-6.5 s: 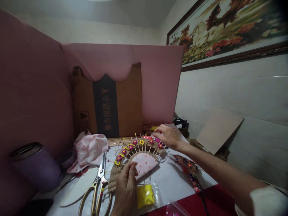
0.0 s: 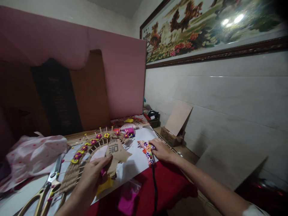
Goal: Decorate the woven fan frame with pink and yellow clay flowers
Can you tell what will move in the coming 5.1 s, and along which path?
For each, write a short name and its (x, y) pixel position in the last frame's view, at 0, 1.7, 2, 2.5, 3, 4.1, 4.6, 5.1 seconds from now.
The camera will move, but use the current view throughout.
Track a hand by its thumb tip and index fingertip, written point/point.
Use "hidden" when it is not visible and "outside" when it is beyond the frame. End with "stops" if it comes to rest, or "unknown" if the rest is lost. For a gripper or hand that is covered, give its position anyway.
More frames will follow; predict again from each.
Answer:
small brown cardboard scrap: hidden (141, 152) (142, 148) (140, 148) (127, 147) stops
floral patterned glue gun: (147, 151) (146, 154) (146, 154) (147, 154) (138, 167) (133, 153) stops
right hand: (153, 150)/(148, 144) (157, 154)/(151, 148) (157, 153)/(151, 147) (157, 155)/(153, 146) (142, 146)/(136, 143) (136, 147)/(132, 147) (138, 137)/(135, 134) (147, 127)/(140, 126)

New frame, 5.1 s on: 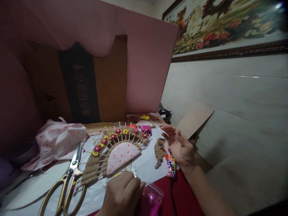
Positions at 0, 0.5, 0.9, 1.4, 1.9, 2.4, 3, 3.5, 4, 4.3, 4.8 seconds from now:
left hand: (141, 182)/(141, 189) (141, 182)/(140, 190) (140, 181)/(140, 189) (139, 181)/(139, 187) (129, 172)/(136, 165) (132, 172)/(136, 162) (134, 175)/(139, 169) (134, 173)/(136, 173) (131, 167)/(134, 172) (135, 168)/(134, 170) (136, 171)/(132, 177)
right hand: (178, 130)/(168, 126) (231, 95)/(203, 91) outside/(285, 5) (159, 155)/(160, 150) (148, 158)/(147, 156) (146, 174)/(139, 166) (149, 181)/(139, 168) (146, 184)/(137, 173) (148, 175)/(141, 166) (147, 171)/(142, 169) (149, 171)/(144, 172)

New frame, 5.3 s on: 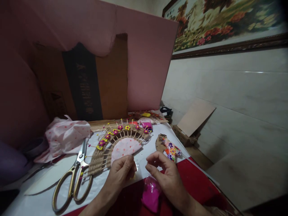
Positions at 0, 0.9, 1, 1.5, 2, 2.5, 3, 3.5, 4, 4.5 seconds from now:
small lump of pink clay: hidden hidden hidden hidden hidden hidden hidden hidden (128, 159) (134, 160)
left hand: (135, 156)/(135, 171) (138, 162)/(134, 175) (141, 163)/(135, 172) (137, 157)/(134, 166) (137, 158)/(134, 167) (136, 159)/(134, 167) (126, 152)/(125, 150) (105, 140)/(103, 137) (129, 157)/(133, 155) (134, 160)/(134, 160)
right hand: (147, 164)/(147, 163) (150, 166)/(148, 172) (153, 165)/(151, 170) (172, 165)/(166, 167) (172, 167)/(166, 170) (205, 158)/(199, 152) (230, 125)/(229, 125) (160, 134)/(158, 135) (137, 159)/(132, 158) (137, 161)/(132, 160)

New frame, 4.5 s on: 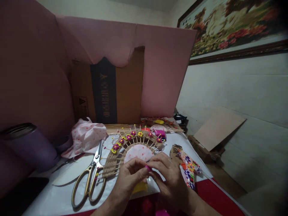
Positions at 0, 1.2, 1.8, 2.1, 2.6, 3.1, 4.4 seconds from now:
small lump of pink clay: (148, 169) (146, 170) (145, 167) (146, 167) (147, 167) (146, 167) (138, 164)
left hand: (148, 169)/(147, 168) (148, 169)/(147, 169) (147, 166)/(146, 167) (145, 163)/(146, 167) (147, 167)/(145, 169) (146, 165)/(144, 170) (144, 164)/(143, 161)

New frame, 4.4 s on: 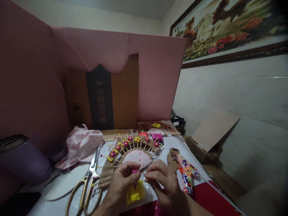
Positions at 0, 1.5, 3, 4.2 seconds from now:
bag of yellow clay: (136, 193) (136, 193) (139, 196) (144, 200)
left hand: (140, 172)/(140, 168) (123, 158)/(123, 151) (136, 190)/(134, 197) (137, 197)/(136, 200)

